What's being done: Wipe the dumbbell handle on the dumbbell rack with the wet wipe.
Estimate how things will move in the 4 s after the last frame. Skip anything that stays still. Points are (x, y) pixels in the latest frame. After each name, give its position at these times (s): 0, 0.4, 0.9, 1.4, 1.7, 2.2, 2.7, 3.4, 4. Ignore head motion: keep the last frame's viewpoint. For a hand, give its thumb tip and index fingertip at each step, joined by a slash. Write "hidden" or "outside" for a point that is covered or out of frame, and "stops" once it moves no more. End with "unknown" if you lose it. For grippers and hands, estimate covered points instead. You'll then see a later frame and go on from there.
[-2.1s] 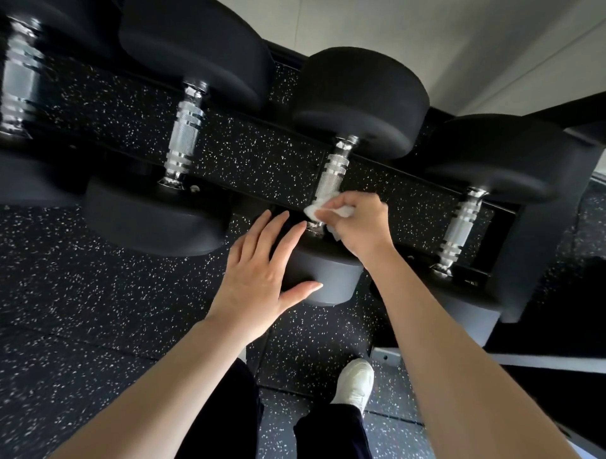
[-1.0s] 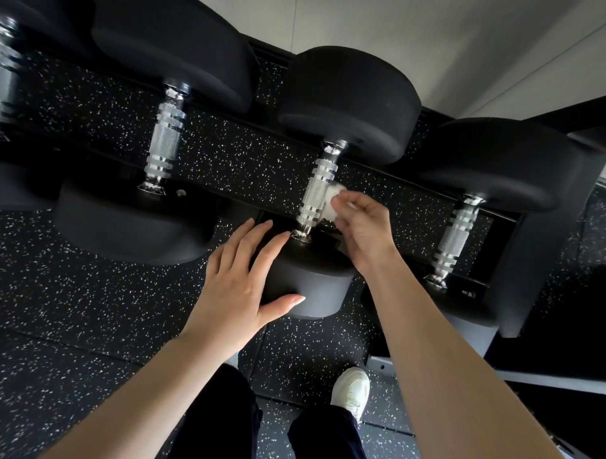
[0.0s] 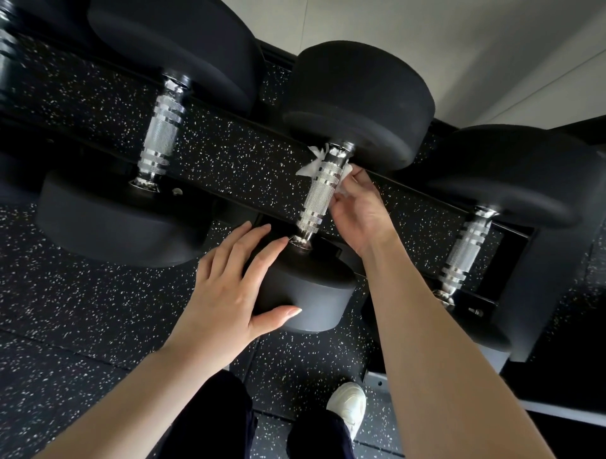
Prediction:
white wet wipe: (329, 168) (336, 175) (334, 188) (322, 226) (320, 239) (323, 243) (296, 225) (300, 191) (338, 172)
left hand: (296, 301)/(281, 240) (296, 301)/(281, 240) (296, 300)/(280, 239) (296, 300)/(280, 240) (296, 301)/(282, 239) (295, 301)/(281, 238) (294, 302)/(258, 227) stops
right hand: (332, 174)/(340, 170) (345, 166)/(342, 175) (333, 191)/(347, 195) (321, 231)/(331, 229) (313, 246)/(320, 247) (304, 251)/(306, 247) (276, 226)/(286, 221) (295, 190)/(304, 192) (326, 166)/(332, 166)

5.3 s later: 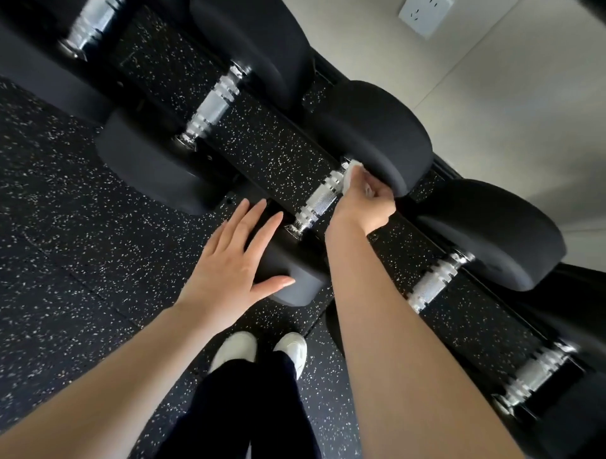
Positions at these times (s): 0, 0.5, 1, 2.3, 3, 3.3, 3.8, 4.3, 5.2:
white wet wipe: (354, 178) (332, 204) (306, 236) (349, 185) (333, 197) (313, 227) (309, 234) (302, 223) (322, 186)
right hand: (359, 167)/(359, 172) (324, 194)/(333, 195) (289, 232)/(298, 233) (351, 175)/(354, 179) (335, 195)/(341, 199) (316, 223)/(322, 221) (298, 232)/(301, 232) (283, 218)/(285, 215) (316, 181)/(320, 183)

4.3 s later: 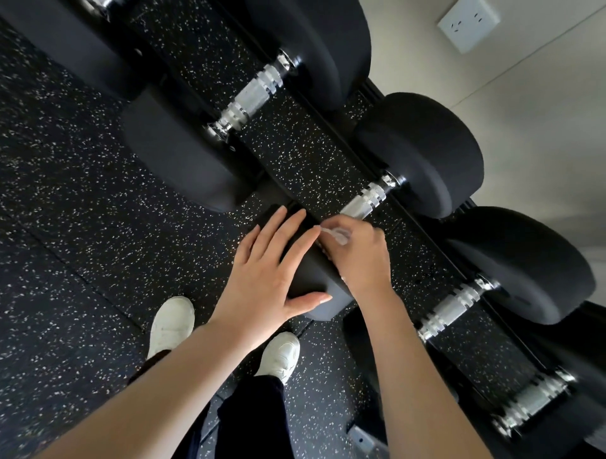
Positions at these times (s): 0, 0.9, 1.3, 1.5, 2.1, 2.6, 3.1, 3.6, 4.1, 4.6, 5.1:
white wet wipe: (336, 235) (359, 198) (369, 200) (392, 188) (377, 188) (367, 214) (324, 166) (311, 113) (290, 81) (273, 84) (236, 138)
left hand: (326, 288)/(313, 226) (326, 287)/(313, 228) (326, 286)/(314, 229) (325, 288)/(314, 229) (325, 288)/(313, 231) (322, 291)/(311, 230) (211, 213)/(203, 157) (198, 175)/(194, 116) (206, 151)/(191, 102) (200, 153)/(198, 104) (200, 153)/(198, 105)
right hand: (317, 227)/(317, 223) (355, 192)/(358, 194) (363, 195)/(364, 188) (388, 180)/(387, 173) (369, 180)/(365, 176) (359, 202)/(362, 201) (322, 146)/(330, 153) (314, 105)/(317, 99) (288, 72)/(293, 71) (267, 75)/(272, 74) (228, 134)/(230, 131)

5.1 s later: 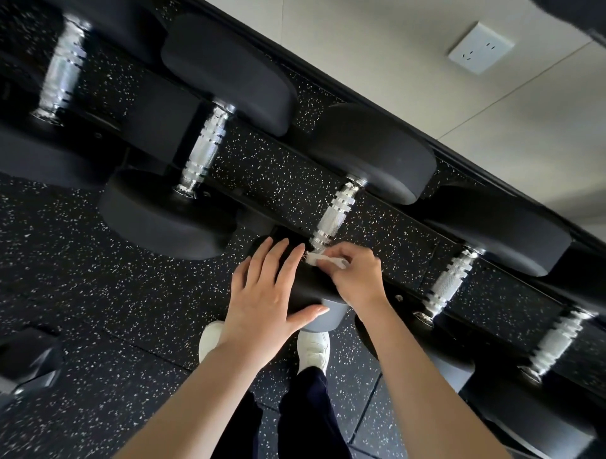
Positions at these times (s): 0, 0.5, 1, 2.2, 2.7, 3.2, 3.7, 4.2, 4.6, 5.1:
white wet wipe: (329, 260) (331, 259) (348, 226) (329, 259) (319, 251) (313, 247) (310, 223) (315, 230) (338, 187) (356, 197)
left hand: (321, 301)/(295, 249) (321, 302)/(297, 250) (322, 301)/(295, 253) (321, 302)/(297, 253) (320, 301)/(286, 247) stops
right hand: (320, 258)/(321, 255) (312, 259)/(323, 258) (342, 222)/(353, 221) (326, 262)/(331, 256) (304, 245)/(307, 246) (291, 243)/(300, 240) (305, 220)/(313, 217) (307, 228)/(312, 225) (333, 184)/(335, 180) (351, 189)/(354, 188)

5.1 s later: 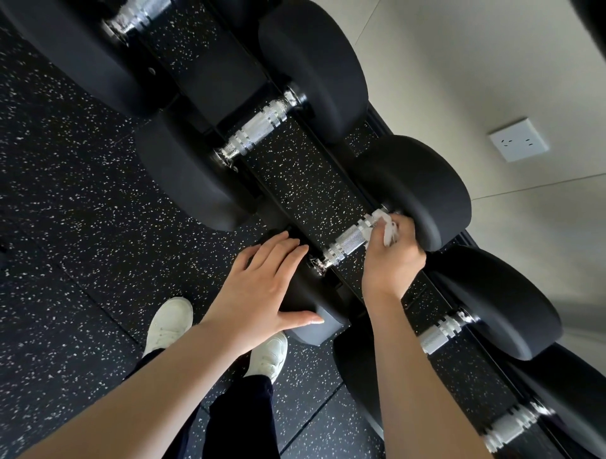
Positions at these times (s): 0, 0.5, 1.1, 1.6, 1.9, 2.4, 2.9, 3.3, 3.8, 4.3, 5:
white wet wipe: (385, 226) (337, 204) (284, 128) (295, 105) (284, 110) (238, 162) (253, 155) (291, 118) (289, 114) (247, 154) (230, 147)
left hand: (322, 312)/(300, 250) (271, 254)/(254, 202) (201, 185)/(190, 130) (204, 187)/(197, 132) (204, 188)/(199, 136) (204, 187)/(199, 137) (205, 188)/(199, 139) (204, 188)/(198, 141) (205, 189)/(200, 142) (204, 190)/(201, 140) (203, 189)/(201, 135)
right hand: (384, 217)/(386, 217) (338, 190)/(346, 197) (288, 125)/(292, 123) (288, 97)/(294, 96) (277, 105)/(288, 105) (224, 154)/(232, 155) (246, 149)/(253, 145) (292, 110)/(298, 112) (289, 112)/(295, 115) (246, 154)/(255, 151) (213, 137)/(218, 139)

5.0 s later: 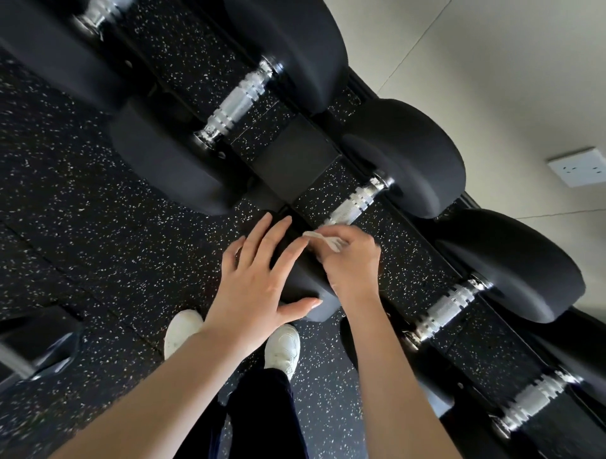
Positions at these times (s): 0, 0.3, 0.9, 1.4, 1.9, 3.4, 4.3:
white wet wipe: (326, 241) (321, 236) (355, 187) (373, 202) (298, 181) (221, 111) (249, 113)
left hand: (314, 295)/(300, 237) (313, 296)/(299, 237) (314, 295)/(300, 241) (316, 294)/(300, 241) (245, 243)/(229, 194) (188, 162)/(178, 125) (188, 162)/(178, 126)
right hand: (309, 234)/(312, 234) (303, 227)/(311, 230) (346, 177)/(352, 181) (362, 190)/(365, 192) (297, 171)/(294, 165) (213, 109)/(220, 104) (246, 116)/(252, 112)

